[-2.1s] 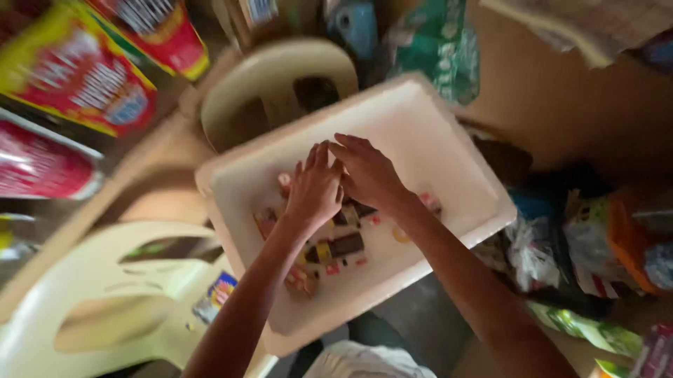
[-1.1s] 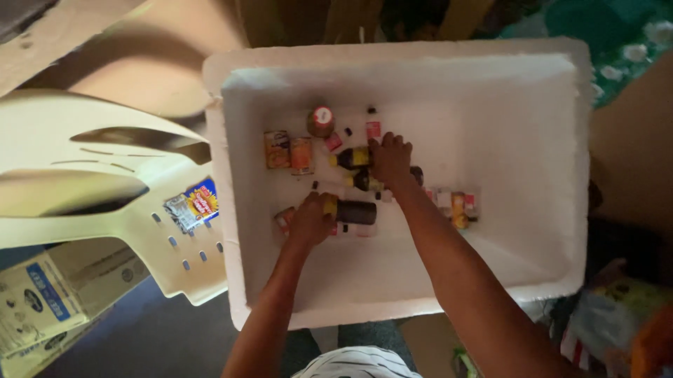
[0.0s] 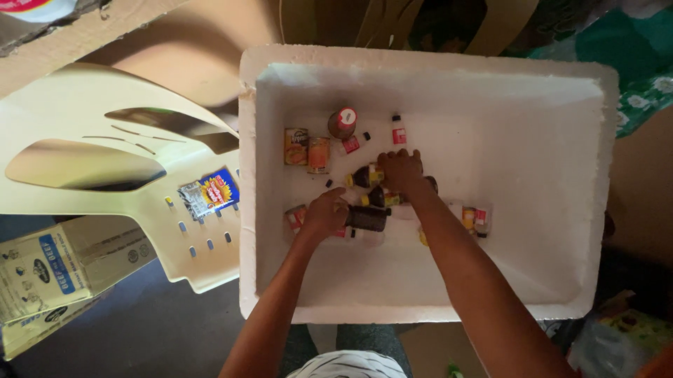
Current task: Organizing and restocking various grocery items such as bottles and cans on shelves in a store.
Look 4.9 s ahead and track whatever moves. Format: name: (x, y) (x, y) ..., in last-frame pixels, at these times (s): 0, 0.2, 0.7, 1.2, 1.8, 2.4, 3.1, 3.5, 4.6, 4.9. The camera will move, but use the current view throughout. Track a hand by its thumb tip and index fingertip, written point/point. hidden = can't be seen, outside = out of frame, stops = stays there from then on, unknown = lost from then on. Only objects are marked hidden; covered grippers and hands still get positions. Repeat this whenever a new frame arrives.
dark sauce bottle with yellow cap and label: (375, 173) (378, 171) (366, 203) (360, 204) (352, 199) (355, 195) (354, 205) (359, 202) (355, 192) (355, 196)
left hand: (343, 208)/(342, 188) (347, 208)/(344, 188) (354, 193)/(342, 183) (348, 198)/(347, 184) (349, 189)/(350, 176) (348, 184)/(353, 174) (331, 186)/(365, 189) (337, 183)/(360, 189) (357, 184)/(357, 180) (356, 189)/(358, 185)
right hand: (384, 187)/(382, 161) (381, 182)/(378, 164) (362, 210)/(360, 187) (353, 209)/(360, 174) (361, 215)/(364, 165) (360, 188)/(368, 164) (373, 184)/(357, 168) (382, 185)/(366, 167) (361, 192)/(371, 169) (359, 197)/(370, 177)

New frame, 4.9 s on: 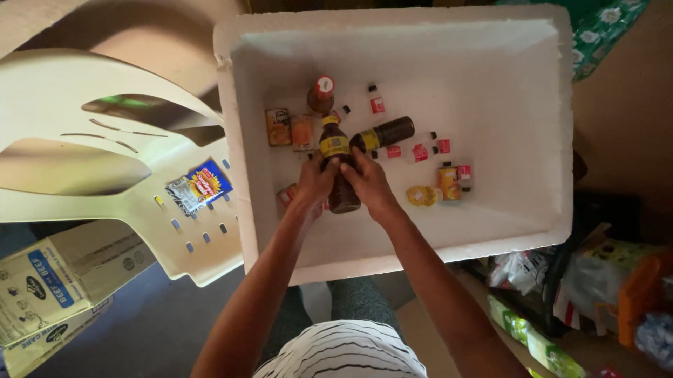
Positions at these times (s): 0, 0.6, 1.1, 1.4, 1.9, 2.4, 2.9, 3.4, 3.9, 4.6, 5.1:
dark sauce bottle with yellow cap and label: (338, 166) (342, 128) hidden hidden hidden hidden hidden hidden hidden hidden hidden
left hand: (338, 158)/(339, 155) (331, 139)/(293, 77) unknown
right hand: (341, 165)/(349, 146) (349, 151)/(371, 87) unknown

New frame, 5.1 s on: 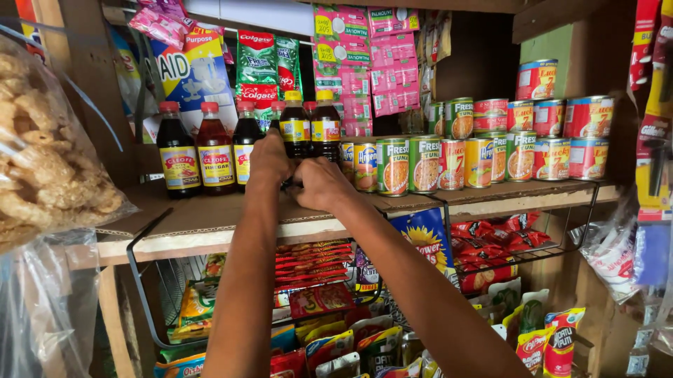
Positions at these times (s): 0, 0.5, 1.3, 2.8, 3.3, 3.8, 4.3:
left hand: (301, 165)/(276, 142) (308, 161)/(274, 124) (306, 159)/(271, 108) (305, 158)/(275, 107) (303, 163)/(279, 108) (307, 160)/(283, 107) (301, 162)/(290, 104)
right hand: (296, 194)/(298, 186) (316, 173)/(312, 131) (317, 184)/(312, 136) (322, 188)/(315, 149) stops

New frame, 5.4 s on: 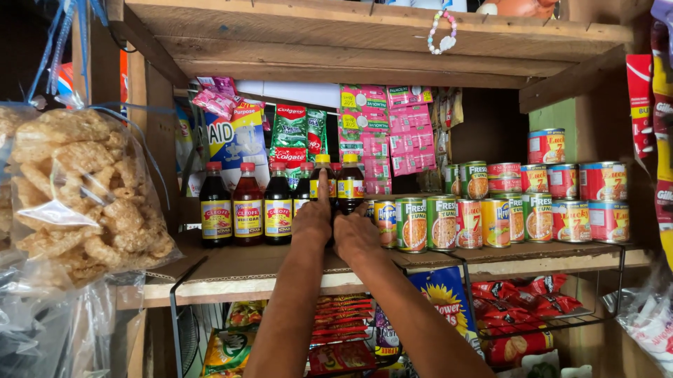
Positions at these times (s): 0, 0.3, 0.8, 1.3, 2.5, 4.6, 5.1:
left hand: (326, 220)/(319, 169) (334, 219)/(319, 166) (335, 203)/(327, 169) stops
right hand: (342, 243)/(342, 218) (347, 234)/(343, 212) (341, 234)/(343, 187) (348, 226)/(348, 205) (347, 232)/(350, 205) unknown

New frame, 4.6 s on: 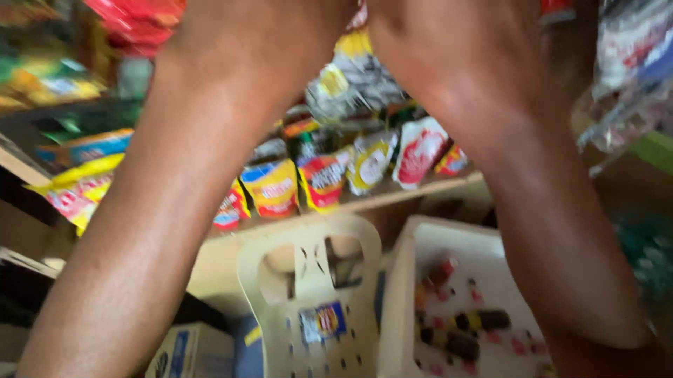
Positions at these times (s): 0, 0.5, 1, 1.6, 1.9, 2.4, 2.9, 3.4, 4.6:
dark sauce bottle with yellow cap and label: (450, 342) (450, 342) (450, 342) (444, 356) (441, 360) (437, 372) (459, 357) (467, 355) (470, 304)

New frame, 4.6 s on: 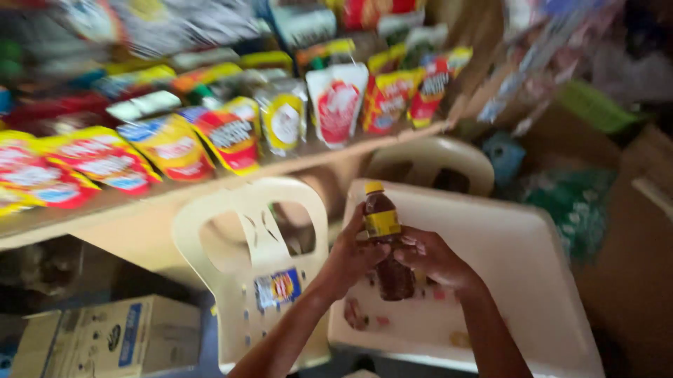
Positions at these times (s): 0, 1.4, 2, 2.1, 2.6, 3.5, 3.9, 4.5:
dark sauce bottle with yellow cap and label: (387, 240) hidden outside outside outside outside outside outside

